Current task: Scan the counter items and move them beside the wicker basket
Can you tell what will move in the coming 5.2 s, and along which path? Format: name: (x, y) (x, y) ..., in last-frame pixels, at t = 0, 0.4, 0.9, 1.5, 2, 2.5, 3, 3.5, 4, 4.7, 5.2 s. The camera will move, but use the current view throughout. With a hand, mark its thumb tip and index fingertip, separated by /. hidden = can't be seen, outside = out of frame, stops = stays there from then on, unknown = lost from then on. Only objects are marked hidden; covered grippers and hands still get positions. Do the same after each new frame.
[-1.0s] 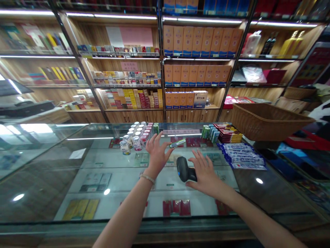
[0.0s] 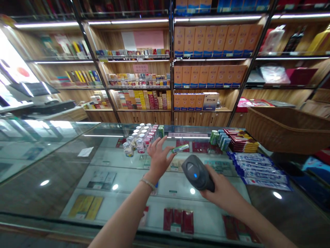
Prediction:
black handheld barcode scanner: (202, 177) (201, 178) (205, 167) (199, 179) (202, 181) stops
green chewing gum pack: (180, 148) (181, 148) (180, 148) (181, 148) (184, 148) (188, 150) (187, 153) (186, 153) (188, 150) (218, 142) (215, 140)
left hand: (174, 152)/(173, 149) (174, 152)/(173, 150) (174, 152)/(173, 149) (174, 152)/(173, 148) (177, 153)/(176, 149) (181, 154)/(180, 149) (181, 154)/(183, 148) (182, 155)/(181, 151) (184, 152)/(183, 149) (214, 145)/(213, 145) (212, 142)/(212, 142)
right hand: (202, 190)/(197, 173) (204, 193)/(200, 179) (206, 178)/(204, 170) (199, 186)/(198, 177) (195, 147)/(195, 145) (194, 149)/(195, 147) (189, 156)/(186, 150) (191, 155)/(189, 150) (194, 152)/(193, 150) (223, 144)/(222, 143) (220, 140)/(219, 140)

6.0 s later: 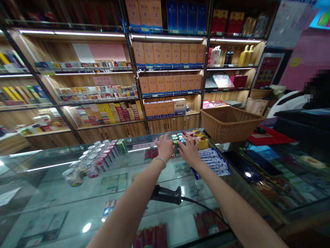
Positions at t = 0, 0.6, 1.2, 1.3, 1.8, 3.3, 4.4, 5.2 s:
left hand: (174, 146)/(174, 145) (174, 145)/(173, 144) (173, 150)/(168, 135) (173, 150)/(168, 135) (165, 145)/(160, 132) (119, 169)/(119, 159) (108, 170)/(105, 160) (109, 170)/(105, 161)
right hand: (179, 148)/(177, 143) (177, 148)/(177, 141) (177, 149)/(178, 137) (177, 149)/(178, 138) (174, 146)/(174, 135) (152, 168)/(151, 155) (124, 156)/(123, 147) (121, 154)/(119, 150)

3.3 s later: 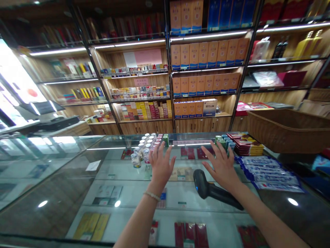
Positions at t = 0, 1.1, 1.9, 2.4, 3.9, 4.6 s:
green chewing gum pack: (166, 141) (166, 141) (166, 141) (167, 141) (192, 157) (193, 158)
left hand: (173, 156)/(170, 147) (161, 155)/(158, 146) (162, 155)/(158, 147) (163, 154)/(160, 146) (187, 163)/(185, 158) (187, 162)/(185, 158)
right hand: (203, 160)/(201, 147) (171, 145)/(169, 137) (166, 144)/(164, 139) (166, 144)/(167, 142) (202, 158)/(199, 155) (201, 158)/(200, 154)

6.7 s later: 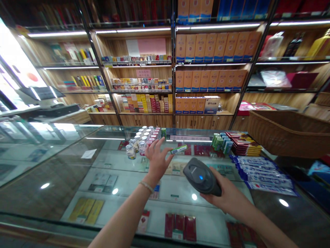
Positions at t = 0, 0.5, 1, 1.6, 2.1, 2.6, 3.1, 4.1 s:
black handheld barcode scanner: (206, 180) (206, 180) (205, 174) (199, 186) (203, 188) stops
green chewing gum pack: (179, 149) (179, 149) (179, 149) (181, 149) (183, 149) (183, 149) (183, 153) (214, 142)
left hand: (173, 153)/(171, 151) (172, 154)/(171, 151) (173, 153)/(171, 150) (174, 154)/(173, 150) (175, 153)/(175, 150) (177, 155)/(175, 149) (178, 156)/(180, 150) (212, 146)/(211, 144)
right hand: (202, 194)/(198, 179) (206, 195)/(200, 178) (208, 182)/(205, 175) (197, 197)/(199, 183) (188, 148)/(192, 144) (187, 147)/(189, 145) (184, 157)/(182, 150) (221, 144)/(221, 144)

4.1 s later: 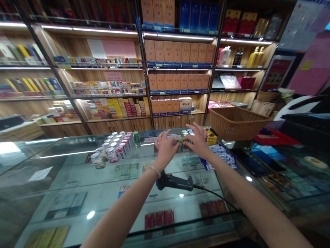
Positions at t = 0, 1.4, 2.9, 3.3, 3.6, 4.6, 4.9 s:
left hand: (178, 144)/(178, 143) (185, 143)/(186, 138) (183, 144)/(180, 128) (175, 140)/(172, 124) (164, 139)/(161, 124) (139, 156)/(136, 145) (136, 156)/(132, 145)
right hand: (184, 141)/(184, 141) (192, 142)/(190, 139) (191, 143)/(190, 132) (189, 139)/(189, 128) (182, 139)/(181, 128) (174, 152)/(174, 141) (176, 153)/(174, 143)

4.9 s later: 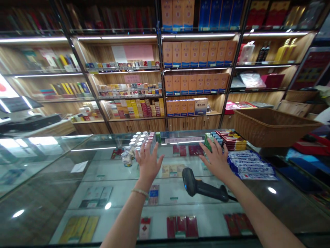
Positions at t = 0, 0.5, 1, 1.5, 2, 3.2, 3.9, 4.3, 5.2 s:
green chewing gum pack: (158, 137) (158, 137) (158, 137) (158, 137) (158, 139) (166, 150) (171, 150) (183, 154) (185, 156)
left hand: (162, 155)/(158, 144) (158, 154)/(153, 144) (156, 154)/(151, 144) (157, 154)/(153, 144) (157, 153)/(152, 144) (162, 155)/(157, 147) (169, 155)/(165, 152) (177, 158)/(174, 154) (180, 160)/(177, 155)
right hand: (202, 155)/(200, 144) (191, 151)/(188, 141) (173, 145)/(170, 137) (163, 142)/(161, 134) (160, 139)/(159, 134) (166, 148)/(166, 146) (177, 149)/(177, 147) (191, 156)/(192, 153) (193, 157)/(192, 154)

